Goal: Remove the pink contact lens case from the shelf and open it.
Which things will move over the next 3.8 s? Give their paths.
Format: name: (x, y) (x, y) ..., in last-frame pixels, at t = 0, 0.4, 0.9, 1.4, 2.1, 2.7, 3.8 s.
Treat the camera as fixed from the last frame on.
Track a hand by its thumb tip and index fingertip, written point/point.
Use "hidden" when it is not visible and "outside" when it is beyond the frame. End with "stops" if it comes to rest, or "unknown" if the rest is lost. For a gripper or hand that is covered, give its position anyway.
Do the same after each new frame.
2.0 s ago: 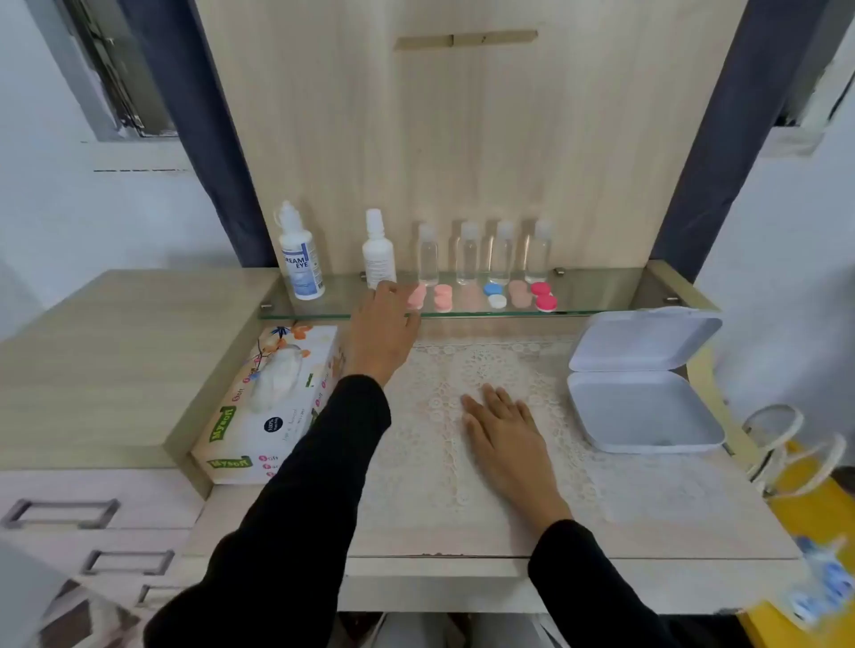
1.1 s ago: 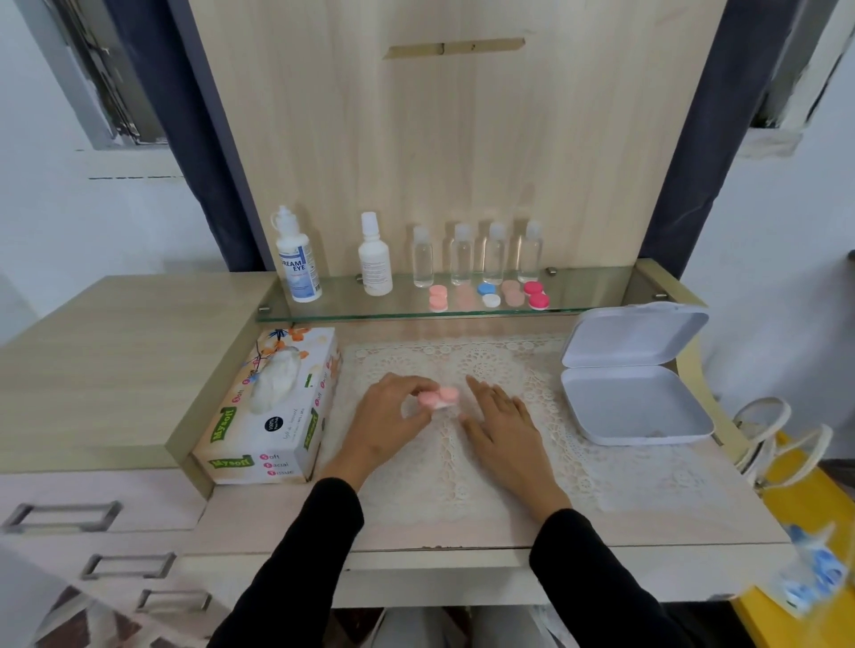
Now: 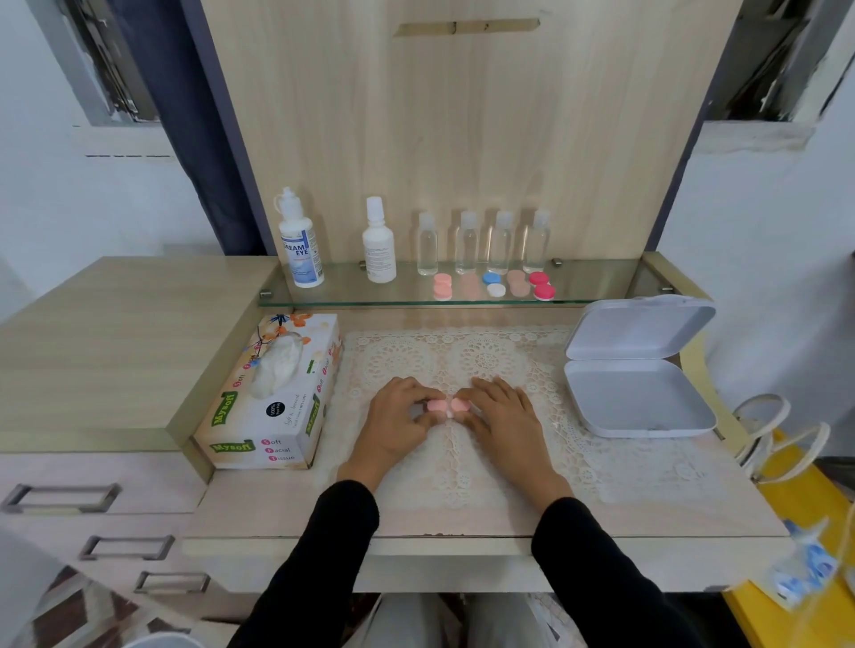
pink lens case cap: (437, 405) (437, 405) (436, 406) (418, 381) hidden hidden hidden
left hand: (445, 411)/(442, 395) (458, 416)/(441, 392) (442, 415)/(445, 383) (421, 391)/(419, 367) (440, 409)/(437, 387) (445, 410)/(443, 398) (444, 409)/(442, 398)

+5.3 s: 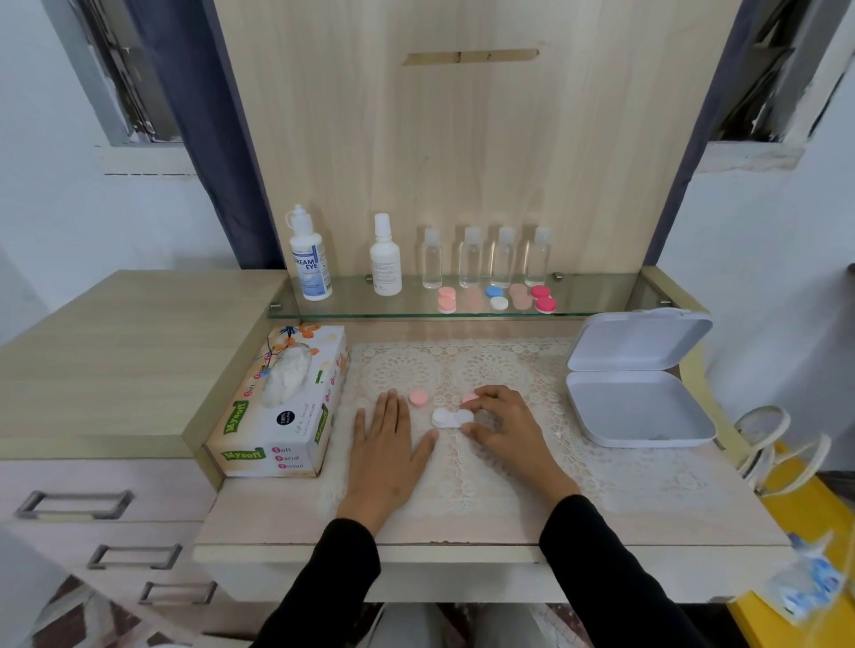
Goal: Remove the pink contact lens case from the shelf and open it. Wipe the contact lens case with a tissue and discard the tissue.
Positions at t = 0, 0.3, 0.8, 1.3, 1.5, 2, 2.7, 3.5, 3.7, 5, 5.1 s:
white contact lens case base: (453, 418) (454, 418) (512, 391) (612, 389) (612, 390) (615, 394) (604, 395) (495, 406) (465, 426) stops
left hand: (432, 430)/(397, 387) (432, 430)/(397, 388) (434, 431)/(398, 389) (435, 432)/(397, 389) (433, 432)/(397, 389) (433, 431)/(397, 388) (432, 431)/(396, 389) (434, 430)/(396, 390) (432, 431)/(398, 389) (310, 345)/(301, 359) (306, 344)/(299, 360)
right hand: (462, 426)/(460, 407) (462, 426)/(463, 407) (518, 402)/(521, 385) (617, 401)/(623, 387) (622, 406)/(621, 385) (638, 414)/(624, 393) (613, 413)/(613, 393) (504, 414)/(505, 401) (473, 427)/(474, 411) (469, 432)/(472, 418) (471, 432)/(473, 417)

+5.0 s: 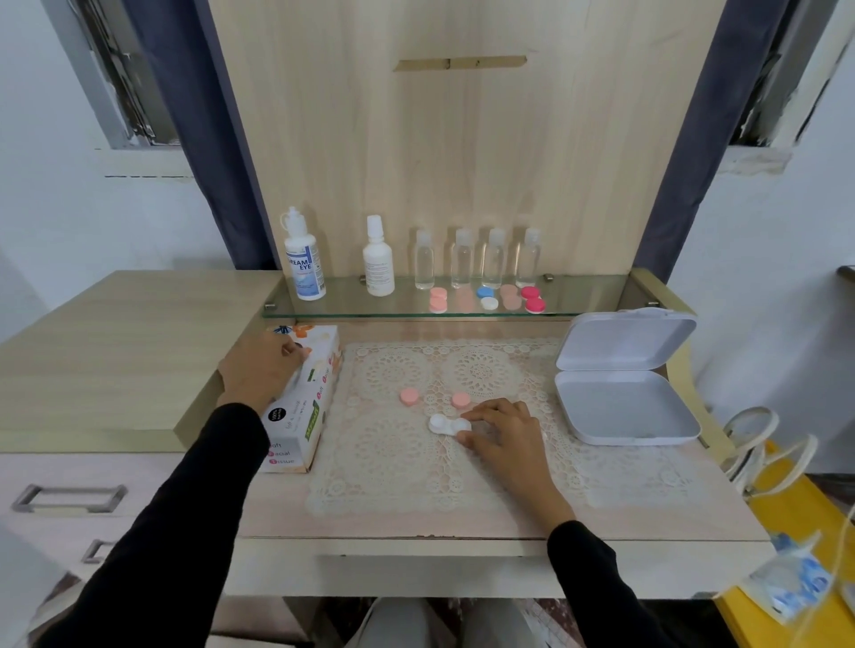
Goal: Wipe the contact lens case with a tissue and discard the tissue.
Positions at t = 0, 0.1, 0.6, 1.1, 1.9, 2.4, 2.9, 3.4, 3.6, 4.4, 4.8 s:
white tissue: hidden hidden (280, 339) (367, 353) (445, 413) stops
left hand: (303, 344)/(294, 358) (298, 343)/(292, 358) (260, 287)/(254, 293) (353, 335)/(370, 320) (436, 429)/(439, 430) (438, 437)/(441, 425) (431, 424)/(434, 401) (436, 430)/(441, 401) (435, 427)/(439, 400) (429, 418)/(450, 409) (442, 439)/(449, 418)

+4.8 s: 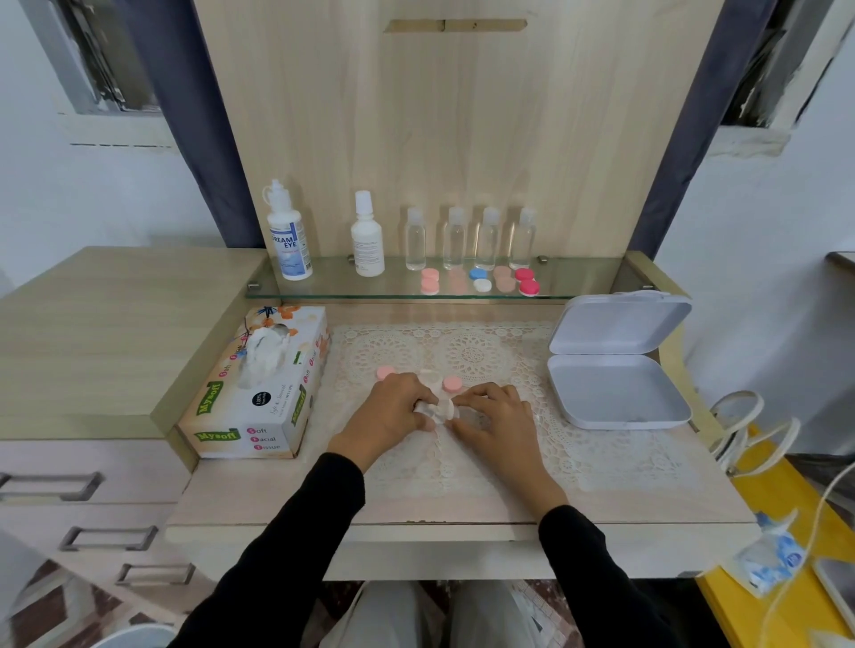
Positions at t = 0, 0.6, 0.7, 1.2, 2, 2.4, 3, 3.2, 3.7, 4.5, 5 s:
white contact lens case base: hidden (442, 409) (439, 407) (440, 410) (439, 418) (436, 418) stops
white tissue: (436, 398) (416, 409) (408, 400) (424, 409) (408, 389) (439, 397) (456, 395) (447, 401) (441, 399) stops
left hand: (433, 423)/(441, 403) (420, 410)/(410, 410) (407, 403)/(408, 408) (416, 407)/(422, 408) (400, 392)/(403, 387) (431, 403)/(426, 385) (444, 421)/(435, 401) (441, 427)/(437, 403) (443, 427)/(428, 402) stops
right hand: (448, 414)/(450, 400) (453, 410)/(450, 393) (450, 412)/(449, 392) (446, 418)/(445, 404) (447, 423)/(447, 409) (436, 420)/(443, 400) (466, 407)/(471, 408) (461, 414)/(458, 406) (438, 421)/(445, 422) (446, 417)/(444, 417) (446, 418)/(444, 418)

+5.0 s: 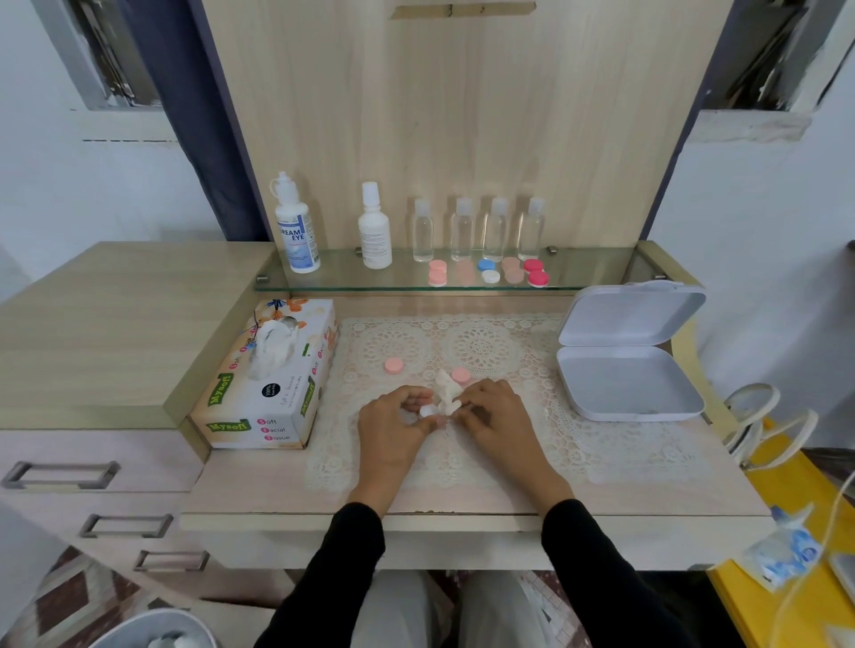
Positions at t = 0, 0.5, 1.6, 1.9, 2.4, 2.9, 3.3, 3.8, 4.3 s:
white tissue: (448, 391) (449, 398) (452, 392) (453, 391) (454, 394) (473, 376) (446, 392) (456, 387) (421, 378)
left hand: (449, 421)/(436, 397) (446, 419)/(437, 399) (444, 413)/(440, 392) (442, 413)/(439, 392) (439, 409)/(433, 390) (439, 420)/(433, 400) (442, 417)/(431, 396) (442, 417)/(434, 388) (390, 424)/(389, 401)
right hand: (454, 410)/(452, 410) (456, 416)/(453, 408) (447, 405)/(453, 407) (450, 409)/(451, 412) (449, 404)/(473, 421) (472, 387)/(482, 405) (451, 411)/(454, 416) (465, 399)/(464, 401) (434, 392)/(438, 387)

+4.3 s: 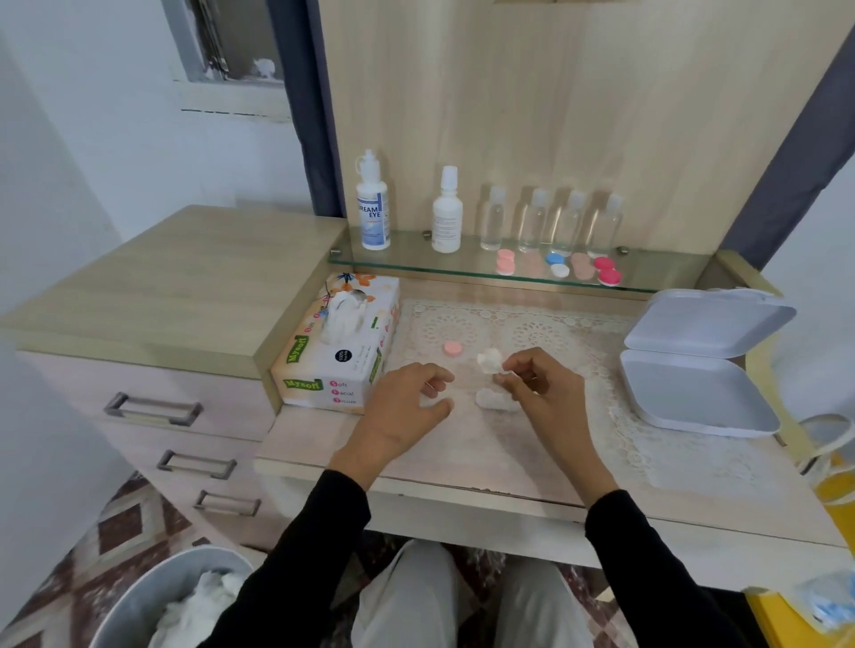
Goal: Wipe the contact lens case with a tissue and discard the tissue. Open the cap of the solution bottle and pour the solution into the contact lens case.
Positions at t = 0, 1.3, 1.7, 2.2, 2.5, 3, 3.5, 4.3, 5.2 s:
white tissue: (490, 361) (150, 567) (149, 623) hidden hidden hidden hidden hidden hidden
white solution bottle: (448, 216) (448, 216) (448, 216) (448, 216) (448, 216) (448, 216) (448, 216) (448, 216) (461, 264)
left hand: (451, 402)/(451, 380) (90, 600)/(111, 581) (75, 638)/(113, 606) (133, 544)/(155, 513) (240, 455)/(257, 439) (441, 410)/(448, 389) (500, 398)/(500, 381) (456, 275)/(442, 249) (483, 275)/(461, 258)
right hand: (498, 376)/(505, 371) (179, 572)/(158, 568) (193, 576)/(157, 597) (194, 505)/(180, 503) (297, 436)/(282, 429) (488, 408)/(480, 390) (509, 404)/(511, 392) (518, 406)/(544, 360) (516, 406)/(543, 362)

